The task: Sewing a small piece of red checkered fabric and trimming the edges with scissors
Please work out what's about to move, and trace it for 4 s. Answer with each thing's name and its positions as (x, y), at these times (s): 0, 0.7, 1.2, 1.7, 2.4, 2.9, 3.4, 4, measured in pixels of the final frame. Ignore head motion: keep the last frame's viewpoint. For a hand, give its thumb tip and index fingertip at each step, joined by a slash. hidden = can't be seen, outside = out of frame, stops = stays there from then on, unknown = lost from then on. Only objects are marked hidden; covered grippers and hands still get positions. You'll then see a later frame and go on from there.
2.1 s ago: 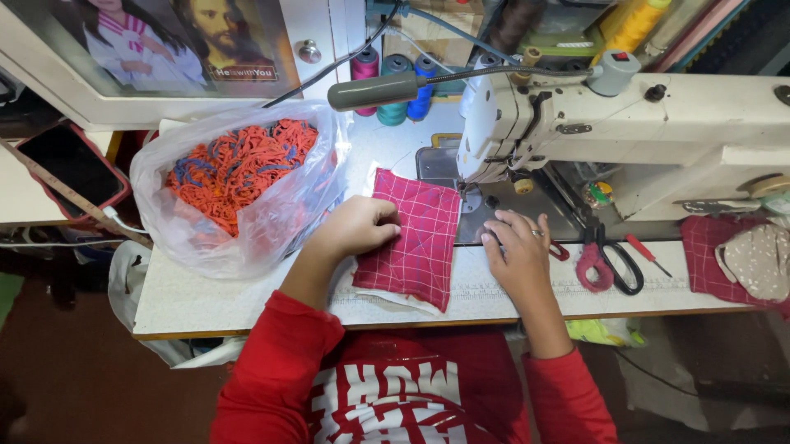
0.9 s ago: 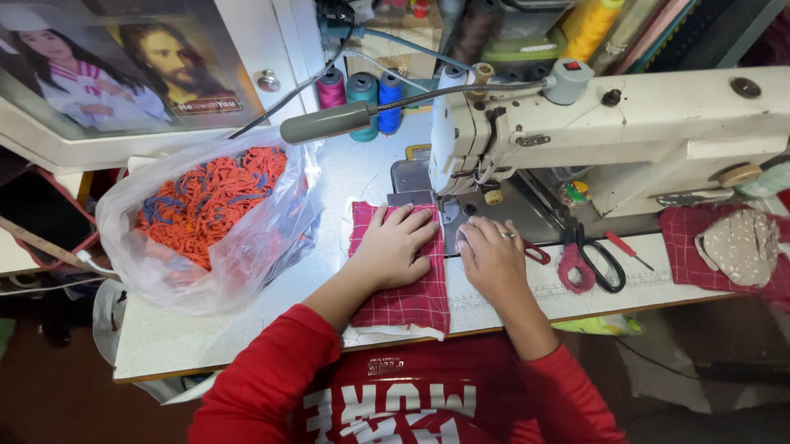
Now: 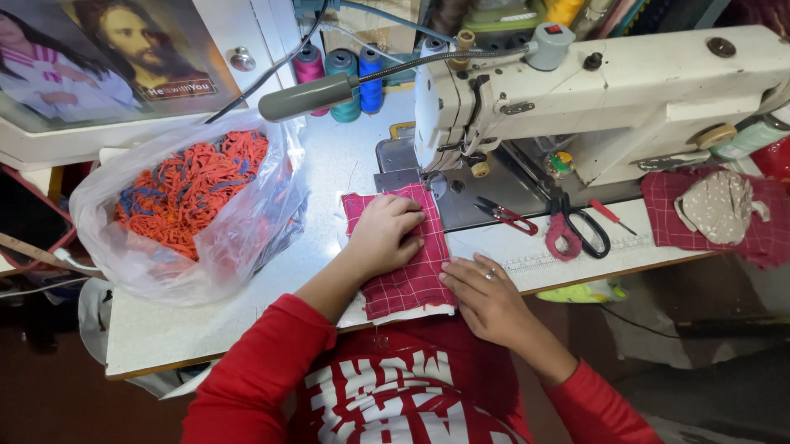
red checkered fabric piece: (399, 254) (399, 250) (397, 236) (392, 219) (389, 210) (388, 196) (386, 184) (382, 176)
left hand: (421, 245)/(424, 219) (414, 240)/(430, 224) (415, 225)/(428, 209) (412, 208)/(423, 196) (410, 204)/(416, 200) (390, 184)/(407, 181) (388, 175)/(404, 175) (389, 167)/(403, 169)
right hand: (455, 298)/(439, 280) (443, 310)/(438, 275) (436, 299)/(439, 260) (429, 278)/(436, 243) (428, 270)/(433, 236) (432, 248)/(436, 219) (428, 246)/(430, 220) (429, 228)/(432, 205)

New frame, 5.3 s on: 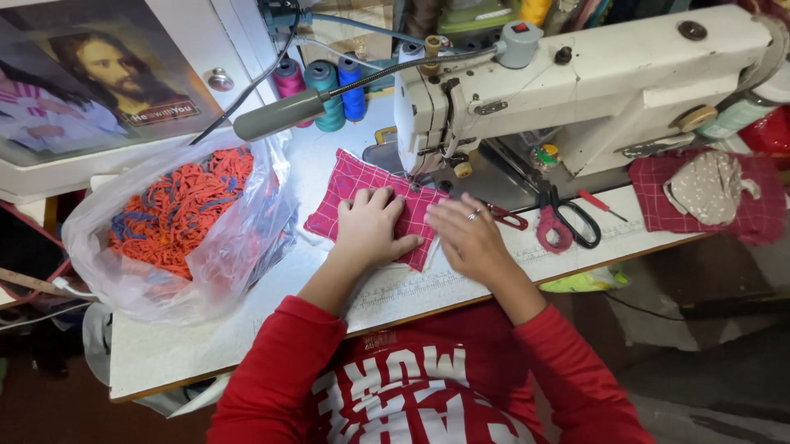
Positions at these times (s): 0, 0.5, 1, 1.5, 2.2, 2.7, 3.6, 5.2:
red checkered fabric piece: (374, 211) (377, 210) (373, 206) (368, 190) (361, 181) (352, 181) (358, 191) (369, 240)
left hand: (418, 239)/(401, 202) (404, 247)/(412, 216) (400, 244)/(415, 222) (391, 223)/(410, 206) (396, 224)/(412, 212) (404, 228)/(414, 203) (365, 231)/(359, 212) (360, 216)/(350, 200)
right hand: (441, 234)/(426, 222) (443, 253)/(427, 240) (443, 253)/(427, 238) (439, 235)/(422, 218) (435, 228)/(423, 211) (434, 227)/(425, 214) (437, 225)/(428, 215) unknown

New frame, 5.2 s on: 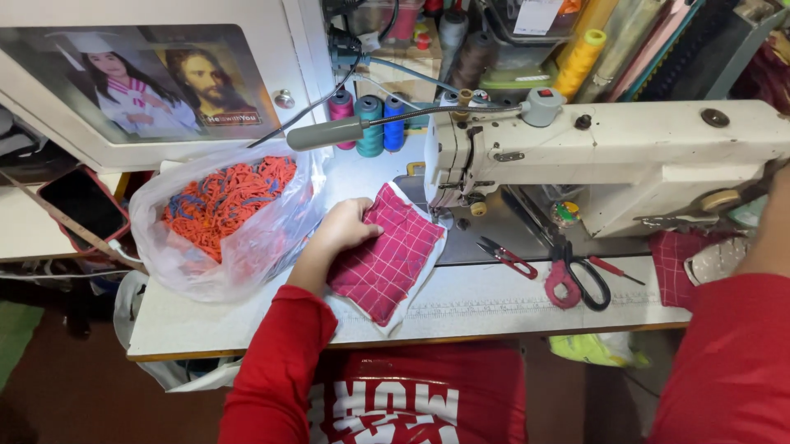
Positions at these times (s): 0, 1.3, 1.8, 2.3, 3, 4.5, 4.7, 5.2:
red checkered fabric piece: (386, 257) (388, 271) (388, 275) (377, 284) (366, 290) (349, 254) (351, 239) (358, 229)
small red thread snips: (509, 258) (509, 258) (509, 258) (509, 258) (502, 235) (440, 200) (444, 196) hidden
left hand: (382, 233)/(376, 217) (375, 250)/(368, 245) (374, 256)/(372, 251) (369, 263)/(373, 254) (366, 270)/(367, 258) (345, 228)/(346, 219) (342, 214)/(344, 205) (339, 204)/(343, 188)

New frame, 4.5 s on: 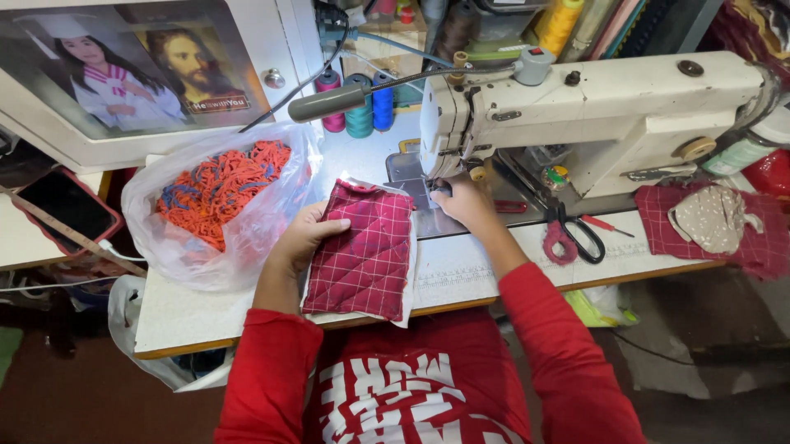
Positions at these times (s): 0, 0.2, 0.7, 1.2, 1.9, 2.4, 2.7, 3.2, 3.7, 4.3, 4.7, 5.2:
red checkered fabric piece: (360, 252) (359, 235) (366, 224) (366, 223) (359, 238) (353, 284) (336, 292) (335, 280) (342, 288) (353, 286) (353, 286) (371, 298)
small red thread snips: (442, 187) (444, 184) hidden hidden (472, 208) (470, 270) (471, 279) (438, 294) (391, 306) (482, 251) (501, 320) (501, 320)
left hand: (351, 225)/(351, 215) (346, 210)/(346, 201) (341, 200)/(343, 184) (334, 200)/(337, 181) (335, 214)/(322, 197) (408, 307)/(405, 275) (357, 321)/(366, 311) (374, 298)/(370, 296) (378, 312)/(374, 310) (203, 232)/(204, 218) (278, 288)/(273, 275) (338, 338)/(366, 321)
right hand: (434, 192)/(439, 188) (439, 184)/(443, 185) (444, 185)/(449, 179) (455, 186)/(459, 186) (477, 201)/(483, 196) (480, 255)/(476, 239) (482, 273)/(477, 257) (437, 289)/(436, 271) (390, 299)/(398, 290) (476, 252)/(486, 240) (492, 287)/(513, 260) (490, 431)/(516, 394)

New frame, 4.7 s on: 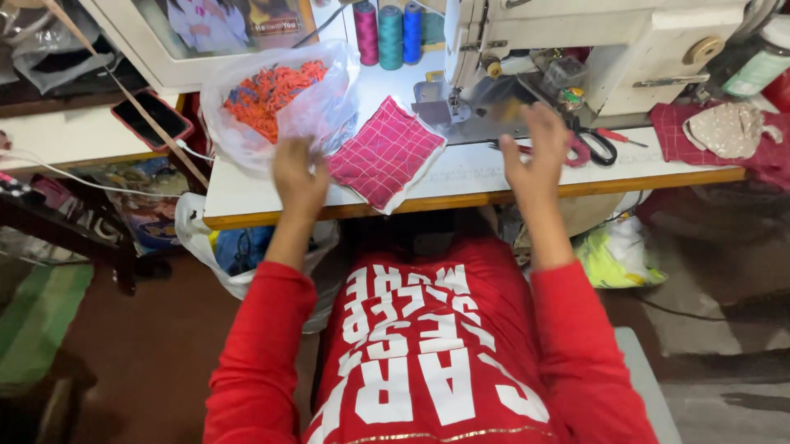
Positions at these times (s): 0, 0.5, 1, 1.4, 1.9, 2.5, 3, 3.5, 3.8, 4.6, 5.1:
red checkered fabric piece: (385, 154) (399, 169) (403, 174) (436, 247) (439, 254) (450, 230) (430, 157) (430, 157) (429, 163) (432, 171) (429, 172)
large scissors with pink and black handles: (576, 128) (576, 128) (576, 128) (576, 128) (576, 128) (576, 128) (566, 110) (566, 159) (558, 191) (507, 263) (506, 283)
left hand: (321, 154)/(317, 139) (369, 209)/(394, 191) (395, 200)/(386, 200) (408, 238)/(396, 208) (395, 225)/(402, 223) (423, 254)/(416, 241) (410, 198)/(406, 197) (411, 200)/(412, 204) (426, 196)/(422, 210) (440, 234)/(441, 234) (438, 241)/(441, 240)
right hand: (507, 142)/(526, 112) (499, 214)/(521, 171) (491, 249)/(518, 198) (479, 253)/(502, 200) (470, 260)/(467, 237) (481, 231)/(482, 210) (571, 140)/(579, 131) (564, 200)/(582, 187) (552, 223)/(561, 229) (504, 303)/(517, 300) (511, 318)/(517, 313)

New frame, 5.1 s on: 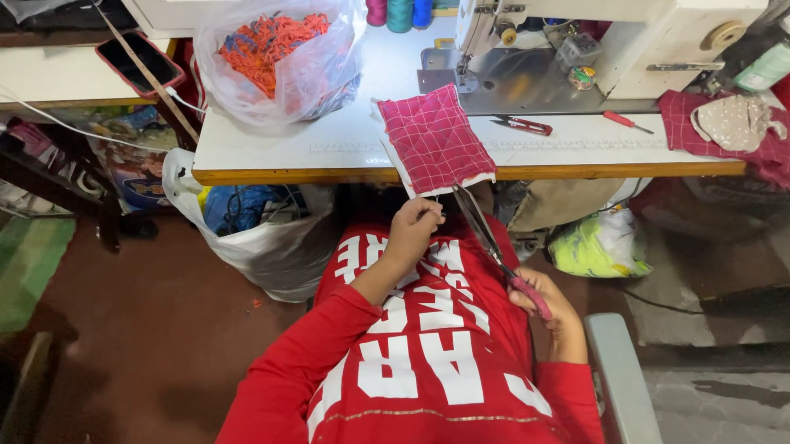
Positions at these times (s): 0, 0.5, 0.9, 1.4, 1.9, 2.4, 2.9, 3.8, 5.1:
large scissors with pink and black handles: (501, 260) (489, 256) (486, 252) (486, 253) (487, 264) (471, 257) (467, 254) (458, 257) (450, 252)
left hand: (438, 213)/(441, 212) (434, 213)/(433, 206) (438, 196)/(443, 200) (433, 204)/(438, 206) (419, 201)/(425, 202) (396, 186)/(412, 194) (419, 191)/(413, 194) (415, 192)/(415, 193) (419, 196)/(416, 200)
right hand: (504, 295)/(510, 291) (496, 293)/(500, 289) (494, 287)/(497, 289) (490, 290)/(500, 291) (490, 303)/(498, 291) (474, 297)/(487, 288) (472, 298)/(487, 288) (455, 298)/(468, 288) (444, 289)/(460, 289)

